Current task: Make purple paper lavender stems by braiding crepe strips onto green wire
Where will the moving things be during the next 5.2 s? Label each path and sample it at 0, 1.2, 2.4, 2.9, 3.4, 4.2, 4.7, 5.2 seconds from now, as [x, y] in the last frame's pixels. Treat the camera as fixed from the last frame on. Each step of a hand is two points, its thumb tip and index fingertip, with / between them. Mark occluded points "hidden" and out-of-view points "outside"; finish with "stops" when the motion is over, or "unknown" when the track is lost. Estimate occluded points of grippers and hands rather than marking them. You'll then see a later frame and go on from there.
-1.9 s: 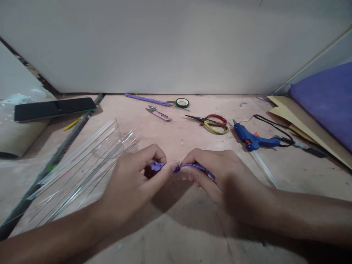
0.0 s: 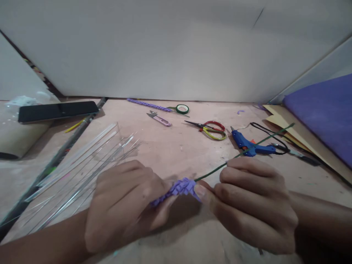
purple crepe lavender stem on green wire: [184, 187] [178, 174] [176, 164] [175, 167] [175, 166] [176, 181] [176, 168] [162, 167]
left hand: [175, 184]/[156, 206] [172, 171]/[166, 201] [167, 162]/[161, 186] [168, 160]/[161, 187] [172, 158]/[165, 189] [175, 184]/[177, 189] [174, 166]/[172, 168] [171, 144]/[175, 148]

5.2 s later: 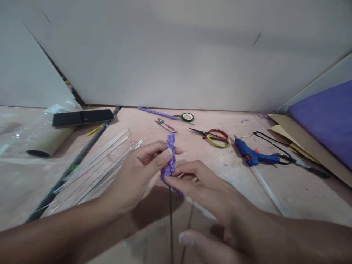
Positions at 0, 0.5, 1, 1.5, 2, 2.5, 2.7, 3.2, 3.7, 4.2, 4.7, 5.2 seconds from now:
purple crepe lavender stem on green wire: [169, 167] [175, 158] [192, 184] [191, 187] [192, 186] [191, 181] [192, 181] [195, 183] [195, 181] [195, 186] [195, 182] [192, 178]
left hand: [177, 149]/[181, 152] [179, 164]/[179, 167] [189, 183]/[196, 181] [188, 188]/[171, 193] [183, 198]/[166, 204] [181, 193]/[180, 196] [182, 193]/[187, 202] [182, 191]/[190, 200] [186, 182]/[177, 186] [189, 186]/[182, 185] [192, 196]/[195, 201] [201, 193]/[194, 198]
right hand: [183, 238]/[163, 184] [190, 193]/[177, 179] [190, 166]/[193, 174] [192, 166]/[195, 175] [187, 170]/[194, 178] [183, 169]/[193, 176] [182, 167]/[194, 176] [183, 170]/[196, 178] [188, 167]/[198, 176] [188, 172]/[198, 179] [188, 169]/[200, 175] [187, 168]/[202, 173]

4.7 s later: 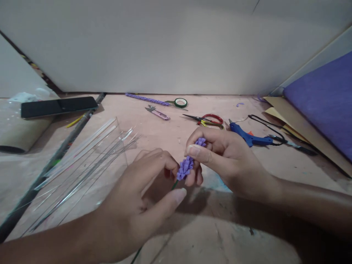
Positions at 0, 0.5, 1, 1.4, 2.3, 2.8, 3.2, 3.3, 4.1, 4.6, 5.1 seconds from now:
purple crepe lavender stem on green wire: [185, 168] [182, 165] [179, 167] [181, 157] [181, 158] [181, 159] [184, 160] [184, 160] [186, 162] stops
left hand: [182, 183]/[186, 188] [192, 179]/[184, 184] [187, 181]/[186, 185] [188, 174]/[183, 175] [180, 166]/[178, 181] [181, 166]/[182, 181] [185, 169]/[183, 184] [186, 170]/[183, 185] [187, 173]/[185, 184] [184, 179]/[185, 189] [188, 175]/[188, 192]
right hand: [175, 155]/[191, 161] [175, 154]/[193, 158] [177, 154]/[190, 159] [179, 142]/[190, 150] [182, 149]/[190, 157] [189, 154]/[188, 159] [189, 146]/[184, 148] [191, 147]/[183, 148] [186, 144]/[189, 154] [193, 147]/[187, 148] [194, 151]/[189, 155]

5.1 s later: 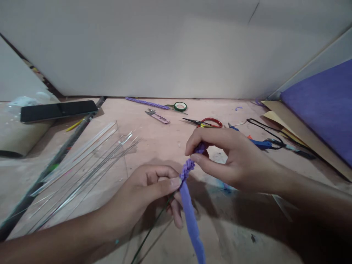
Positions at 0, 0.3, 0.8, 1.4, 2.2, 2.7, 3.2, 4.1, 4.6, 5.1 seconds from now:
purple crepe lavender stem on green wire: [187, 169] [188, 171] [188, 172] [188, 172] [187, 168] [187, 167] [186, 169] [187, 169] [161, 141] [152, 135]
left hand: [189, 180]/[189, 198] [188, 182]/[186, 201] [190, 182]/[188, 203] [192, 187]/[182, 200] [187, 183]/[186, 199] [188, 181]/[184, 195] [187, 179]/[188, 187] [187, 182]/[189, 189] [170, 153]/[166, 156] [161, 145]/[157, 151]
right hand: [195, 156]/[190, 160] [186, 155]/[191, 161] [193, 155]/[184, 154] [184, 154]/[194, 165] [197, 157]/[187, 158] [191, 153]/[188, 156] [199, 156]/[190, 165] [191, 153]/[186, 152] [187, 138]/[182, 126] [180, 143]/[175, 142]

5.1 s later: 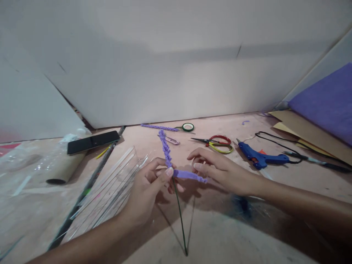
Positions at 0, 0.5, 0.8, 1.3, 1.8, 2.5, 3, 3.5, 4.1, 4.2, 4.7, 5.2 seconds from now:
purple crepe lavender stem on green wire: [168, 158] [173, 169] [166, 175] [181, 187] [190, 198] [189, 196] [188, 202] [193, 206] [195, 219] [195, 216] [193, 209] [188, 197]
left hand: [176, 168]/[172, 173] [184, 178]/[185, 178] [170, 166]/[177, 168] [175, 168]/[176, 182] [179, 173]/[170, 197] [184, 178]/[173, 206] [190, 186]/[176, 217] [195, 195]/[173, 227] [197, 201]/[177, 232] [197, 201]/[178, 230] [192, 195]/[176, 225] [187, 187]/[173, 213]
right hand: [193, 164]/[188, 162] [192, 169]/[187, 183] [194, 205]/[192, 204] [188, 208]/[182, 179] [197, 182]/[193, 185] [189, 211]/[189, 190] [191, 208]/[191, 199] [205, 204]/[202, 209] [224, 220]/[199, 223] [214, 223]/[207, 233] [202, 208]/[201, 213] [196, 197]/[194, 196]

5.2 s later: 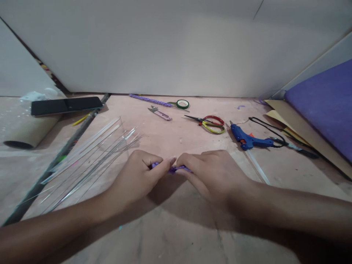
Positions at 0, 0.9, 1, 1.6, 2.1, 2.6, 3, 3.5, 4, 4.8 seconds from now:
purple crepe lavender stem on green wire: [172, 169] [172, 155] [172, 153] [170, 150] [171, 152] [173, 148] [170, 149] [172, 151] [176, 150] [178, 154]
left hand: [173, 159]/[155, 183] [166, 159]/[165, 166] [167, 158]/[164, 166] [161, 155]/[157, 166] [161, 157]/[162, 167] [164, 155]/[165, 154] [161, 154]/[158, 162] [165, 156]/[162, 160] [171, 150]/[173, 164] [174, 148]/[176, 166]
right hand: [181, 170]/[178, 169] [186, 155]/[183, 156] [189, 156]/[182, 157] [184, 161]/[181, 163] [178, 156]/[176, 162] [181, 154]/[178, 158] [180, 158]/[174, 159] [183, 156]/[177, 156] [188, 154]/[183, 158] [189, 150]/[188, 159]

